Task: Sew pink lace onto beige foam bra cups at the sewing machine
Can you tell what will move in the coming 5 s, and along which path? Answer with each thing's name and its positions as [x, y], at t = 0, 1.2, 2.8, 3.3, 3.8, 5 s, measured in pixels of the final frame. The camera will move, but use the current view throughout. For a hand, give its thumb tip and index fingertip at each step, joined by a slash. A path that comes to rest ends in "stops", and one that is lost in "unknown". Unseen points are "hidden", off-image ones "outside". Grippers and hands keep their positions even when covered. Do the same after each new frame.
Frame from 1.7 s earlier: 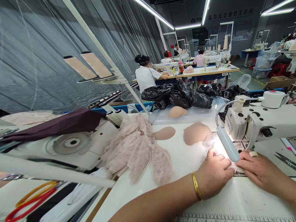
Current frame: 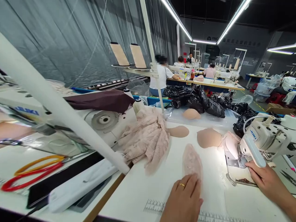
foam bra cup covered with pink lace: [231, 144] [220, 154] [235, 196] [236, 192] [231, 193] [230, 193]
pink lace piece: [192, 163] [204, 166] stops
black thread snips: [290, 178] [290, 178] [290, 178] [290, 178] hidden [236, 186]
left hand: [197, 193]/[201, 181] [235, 195]/[231, 176] [232, 177]/[233, 175] [232, 178]/[234, 180] [236, 176]/[234, 177] [235, 173]/[233, 174]
right hand: [251, 170]/[245, 166] [253, 173]/[250, 178] [248, 181]/[240, 178] [259, 184]/[250, 180] unknown

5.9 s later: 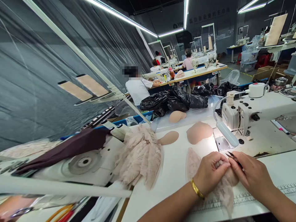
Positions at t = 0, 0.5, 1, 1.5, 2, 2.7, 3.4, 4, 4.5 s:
foam bra cup covered with pink lace: [227, 184] [225, 175] [224, 177] [224, 177] [226, 181] [236, 177] [230, 179] [228, 176] [233, 183]
black thread snips: [236, 160] [239, 161] [236, 164] [230, 162] [229, 160] [242, 161] [267, 158] stops
left hand: [227, 164]/[228, 165] [222, 158]/[222, 160] [222, 158]/[223, 160] [222, 160]/[224, 161] [224, 162]/[226, 163] [236, 183]/[236, 161] [225, 163]/[222, 161] [223, 159]/[219, 158] [233, 178]/[234, 164]
right hand: [233, 161]/[230, 157] [232, 161]/[230, 157] [232, 163]/[228, 157] [233, 165]/[227, 158] [232, 164]/[228, 164] [236, 160]/[238, 171] [238, 157]/[239, 167] [249, 163]/[254, 175] [236, 167]/[234, 172]

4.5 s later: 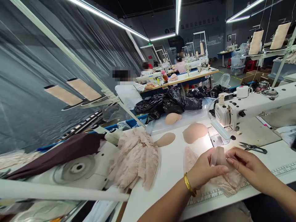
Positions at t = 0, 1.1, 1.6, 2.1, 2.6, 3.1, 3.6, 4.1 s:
foam bra cup covered with pink lace: [226, 171] [220, 166] [221, 166] [222, 167] [223, 178] [224, 180] [220, 177] [220, 176]
left hand: [225, 164]/[227, 156] [227, 162]/[221, 156] [227, 162]/[220, 157] [228, 162]/[221, 155] [226, 159]/[224, 162] [226, 157]/[225, 163] [220, 152]/[219, 158] [219, 153]/[217, 158]
right hand: [228, 158]/[227, 163] [230, 161]/[231, 165] [230, 162]/[230, 166] [230, 160]/[231, 158] [229, 165]/[227, 170] [230, 165]/[231, 174] [231, 150]/[227, 152] [223, 158]/[228, 163]

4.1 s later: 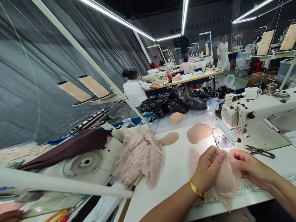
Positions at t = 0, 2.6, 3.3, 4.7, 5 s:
foam bra cup covered with pink lace: [226, 179] [228, 147] [229, 146] [228, 146] [223, 141]
left hand: [225, 155]/[222, 160] [220, 152]/[225, 153] [221, 146]/[224, 150] [223, 149]/[225, 150] [229, 156]/[229, 159]
right hand: [229, 161]/[234, 166] [240, 144]/[231, 146] [240, 142]/[227, 140] [242, 143]/[238, 147] [241, 149]/[238, 155]

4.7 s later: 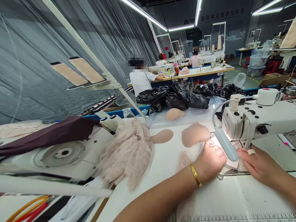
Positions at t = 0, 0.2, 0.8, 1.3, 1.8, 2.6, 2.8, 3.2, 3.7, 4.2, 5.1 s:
foam bra cup covered with pink lace: [228, 160] [222, 153] [222, 152] [217, 139] [217, 137] stops
pink lace piece: [183, 162] [183, 162] [183, 162] [183, 162] [178, 207] outside outside [224, 217] [209, 212] [211, 204] [219, 200]
beige foam bra cup: [196, 134] [196, 134] [196, 134] [196, 134] [196, 134] [196, 134] [196, 134] [196, 134] [196, 134] [197, 137] [216, 176]
left hand: [221, 161]/[223, 163] [227, 173]/[226, 175] [220, 160]/[220, 162] [215, 149]/[216, 151] [184, 169]/[182, 169] outside [216, 208]/[219, 194] [217, 178]/[213, 178] [201, 150]/[199, 139] [184, 136]/[187, 135] [203, 175]/[201, 175]
right hand: [245, 158]/[239, 162] [243, 166]/[238, 172] [242, 161]/[237, 165] [243, 158]/[238, 159] [233, 187]/[228, 180] [250, 181]/[245, 177] [240, 197]/[233, 181] [229, 177]/[227, 181] [229, 174]/[228, 181] [228, 174]/[225, 176] [231, 187]/[227, 188]

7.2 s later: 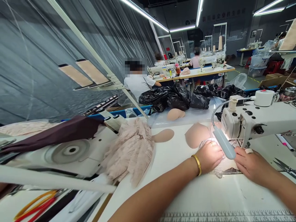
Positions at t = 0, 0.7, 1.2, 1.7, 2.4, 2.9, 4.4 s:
pink lace piece: [220, 155] [223, 156] [210, 175] [186, 209] [198, 204] [208, 194] [195, 174]
beige foam bra cup: [226, 161] [226, 161] hidden hidden [218, 212] [224, 198] [211, 179]
left hand: [223, 159]/[223, 157] [221, 154]/[222, 151] [225, 175]/[226, 180] outside outside/[217, 185] [215, 195]/[218, 178] [203, 164]/[205, 158]

